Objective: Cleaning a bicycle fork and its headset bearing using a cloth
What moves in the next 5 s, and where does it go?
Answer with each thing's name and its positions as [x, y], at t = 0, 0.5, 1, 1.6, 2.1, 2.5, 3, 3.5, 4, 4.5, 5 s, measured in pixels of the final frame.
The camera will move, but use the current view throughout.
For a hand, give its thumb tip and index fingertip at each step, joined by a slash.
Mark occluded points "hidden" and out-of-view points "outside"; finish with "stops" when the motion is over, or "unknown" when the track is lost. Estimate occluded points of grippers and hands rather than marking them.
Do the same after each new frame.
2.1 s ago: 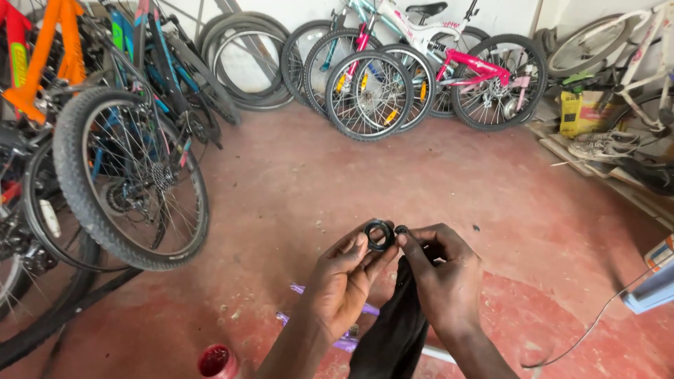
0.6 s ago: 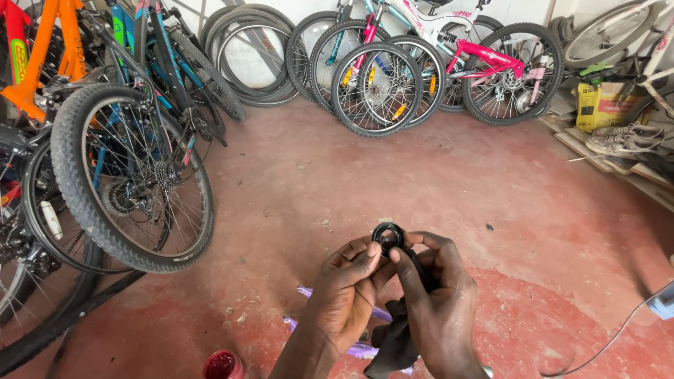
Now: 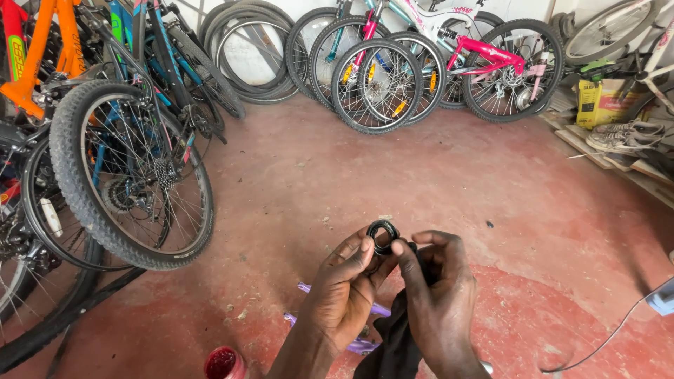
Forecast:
black headset bearing ring: [382, 237] [378, 236] [381, 237] [391, 240] [384, 246] [385, 252] [371, 268] [372, 273] [375, 272] [374, 265] [373, 282]
dark cleaning cloth: [394, 337] [400, 330] [401, 312] [389, 337] [394, 332] [381, 342] [381, 341] [373, 351] [379, 345] [380, 336] [379, 344]
left hand: [369, 241]/[379, 230] [367, 241]/[377, 242] [372, 247]/[373, 240] [382, 248]/[381, 243] [374, 250]/[375, 245] [374, 250]/[378, 249] [361, 262]/[369, 258] [363, 263]/[375, 265] [369, 263]/[381, 263] [374, 270]/[379, 258] [376, 282]/[382, 275]
right hand: [397, 245]/[415, 240] [416, 249]/[405, 245] [406, 243]/[407, 239] [409, 242]/[411, 243] [400, 254]/[398, 252] [396, 260]/[396, 259] [384, 269]/[389, 263] [385, 276]/[390, 264] [375, 265]/[385, 265] [386, 269]/[389, 261] [380, 281]/[381, 271]

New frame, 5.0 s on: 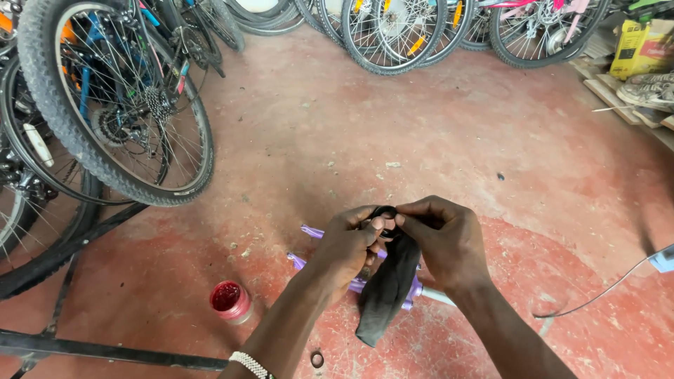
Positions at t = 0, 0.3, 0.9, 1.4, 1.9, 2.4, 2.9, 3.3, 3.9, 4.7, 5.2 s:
black headset bearing ring: [384, 220] [392, 205] [393, 224] [384, 198] [385, 214] [390, 189] [384, 205] [396, 192] [384, 209] [384, 209] [371, 194]
dark cleaning cloth: [388, 282] [390, 273] [398, 282] [388, 270] [392, 276] [397, 268] [387, 267] [409, 274] [387, 274] [393, 276] [384, 256]
left hand: [388, 220]/[394, 213] [408, 208]/[401, 202] [392, 223]/[396, 234] [397, 203]/[390, 215] [394, 226]/[395, 226] [395, 204]/[396, 194] [384, 212]/[395, 213] [401, 205]/[403, 191] [393, 222]/[392, 224] [393, 223]/[389, 234] [397, 194]/[379, 205]
right hand: [392, 219]/[395, 209] [398, 204]/[405, 198] [396, 215]/[399, 208] [397, 199]/[399, 192] [388, 212]/[391, 199] [399, 189]/[403, 176] [400, 203]/[394, 196] [406, 189]/[409, 180] [398, 201]/[399, 194] [393, 199]/[393, 190] [411, 182]/[411, 173]

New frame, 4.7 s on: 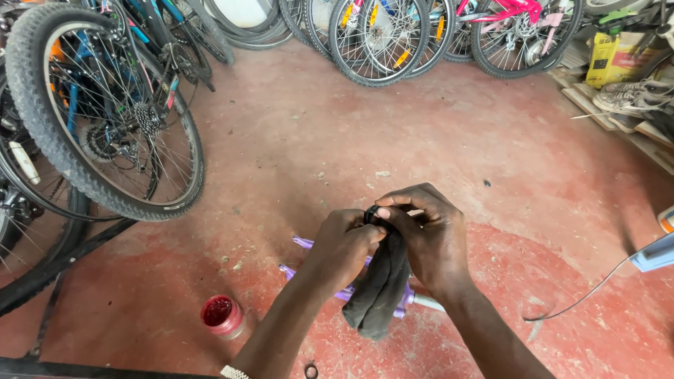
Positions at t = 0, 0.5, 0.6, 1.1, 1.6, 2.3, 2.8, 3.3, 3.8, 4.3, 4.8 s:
black headset bearing ring: [372, 217] [358, 203] [362, 203] [354, 198] [342, 189] [339, 189] [338, 187] [350, 196] [346, 193] [345, 192] [366, 195]
dark cleaning cloth: [381, 282] [372, 263] [372, 264] [375, 262] [369, 248] [367, 252] [366, 252] [378, 254] [385, 263] [375, 253] [396, 269]
left hand: [381, 231]/[378, 241] [383, 202]/[366, 213] [389, 204]/[363, 218] [387, 195]/[366, 207] [368, 185]/[354, 200] [364, 182]/[351, 197] [359, 181]/[358, 191] [377, 190]/[365, 201] [367, 187]/[369, 196] [367, 186]/[363, 198] [362, 187]/[370, 197]
right hand: [379, 207]/[379, 199] [395, 190]/[396, 182] [398, 193]/[401, 186] [409, 179]/[401, 193] [399, 191]/[388, 201] [393, 208]/[402, 212] [418, 174]/[385, 192] [405, 199]/[396, 199] [402, 197]/[405, 209] [399, 203]/[397, 195] [408, 187]/[408, 180]

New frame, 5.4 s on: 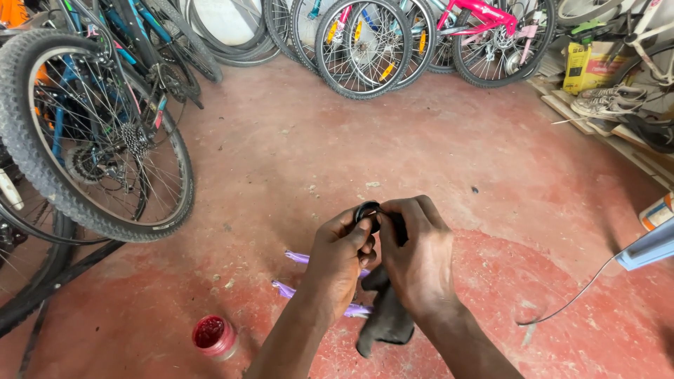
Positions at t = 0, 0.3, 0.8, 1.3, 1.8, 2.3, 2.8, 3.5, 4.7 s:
black headset bearing ring: [368, 217] [370, 218] [363, 215] [367, 227] [360, 228] [369, 224] [368, 235] [353, 222] [359, 219]
dark cleaning cloth: [386, 311] [373, 295] [383, 314] [365, 302] [366, 308] [371, 294] [377, 309] [349, 304] [364, 298]
left hand: [371, 221]/[382, 220] [369, 222]/[382, 218] [364, 219]/[377, 210] [368, 232]/[381, 228] [372, 234]/[383, 228] [370, 235]/[385, 233] [365, 241]/[373, 250] [362, 233]/[366, 235] [369, 229]/[369, 246]
right hand: [390, 215]/[384, 212] [392, 215]/[388, 212] [384, 218]/[375, 208] [388, 222]/[383, 212] [373, 224]/[377, 208] [378, 214]/[380, 227] [378, 228]/[377, 233] [364, 214]/[364, 215] [368, 211]/[367, 219]

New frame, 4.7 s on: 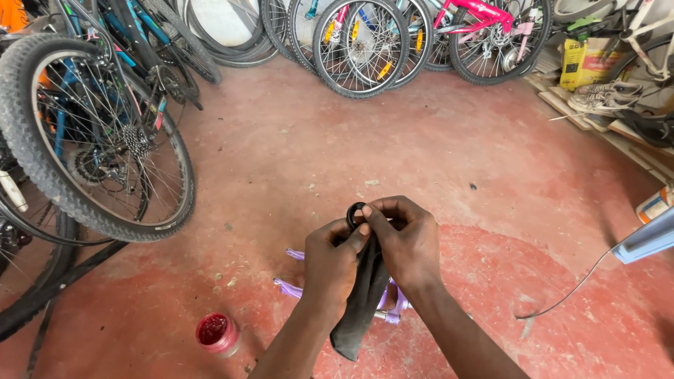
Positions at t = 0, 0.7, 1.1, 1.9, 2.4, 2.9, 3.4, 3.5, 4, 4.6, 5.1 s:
black headset bearing ring: [358, 216] [348, 232] [359, 208] [363, 202] [359, 218] [344, 229] [343, 224] [341, 222] [352, 233] [335, 222] [334, 220]
dark cleaning cloth: [363, 293] [364, 307] [352, 291] [375, 285] [362, 292] [361, 297] [371, 289] [375, 286] [385, 271] stops
left hand: [368, 226]/[368, 242] [342, 249]/[368, 239] [369, 219]/[378, 206] [360, 202]/[373, 192] [357, 194]/[362, 209] [345, 202]/[344, 222] [338, 199]/[345, 228] [336, 197]/[355, 226] [349, 205]/[353, 237] [339, 198]/[343, 216] [337, 196]/[343, 211]
right hand: [366, 208]/[366, 216] [356, 234]/[351, 230] [365, 201]/[363, 205] [370, 195]/[368, 199] [363, 207]/[361, 206] [351, 229]/[345, 232] [374, 230]/[370, 232] [382, 221]/[379, 222] [392, 198]/[383, 193] [378, 209]/[392, 222] [377, 214]/[379, 211]

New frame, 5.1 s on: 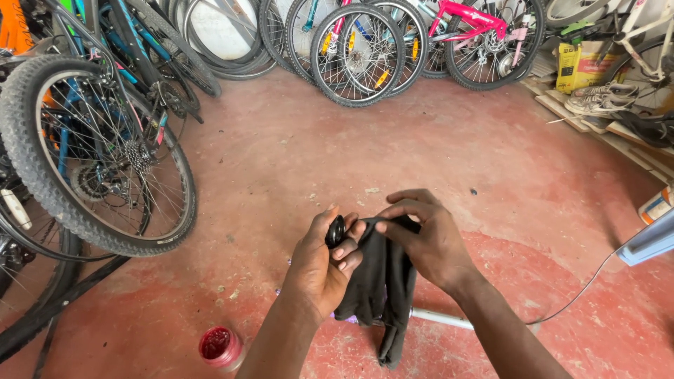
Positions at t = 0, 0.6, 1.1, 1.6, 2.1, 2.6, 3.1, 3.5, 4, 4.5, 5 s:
black headset bearing ring: [335, 232] [340, 228] [344, 231] [349, 224] [355, 224] [356, 231] [360, 228] [360, 238] [366, 228] [349, 239] [304, 213]
dark cleaning cloth: [382, 280] [381, 277] [370, 290] [357, 297] [354, 307] [365, 298] [366, 300] [363, 321] [373, 318] [366, 287] [344, 284]
left hand: [337, 208]/[344, 223] [301, 198]/[365, 224] [323, 200]/[357, 223] [338, 203]/[361, 212] [367, 220]/[370, 210] [348, 216]/[361, 207] [348, 214]/[353, 209] [351, 215]/[359, 213] [351, 209]/[350, 239] [333, 211]/[343, 240] [283, 194]/[302, 218]
right hand: [378, 225]/[379, 222] [378, 207]/[388, 215] [356, 232]/[350, 234] [354, 234]/[339, 233] [368, 237]/[364, 236] [375, 236]/[376, 241] [355, 227]/[360, 234] [368, 232]/[373, 255] [372, 227]/[364, 236] [386, 210]/[375, 205] [354, 286]/[336, 292]

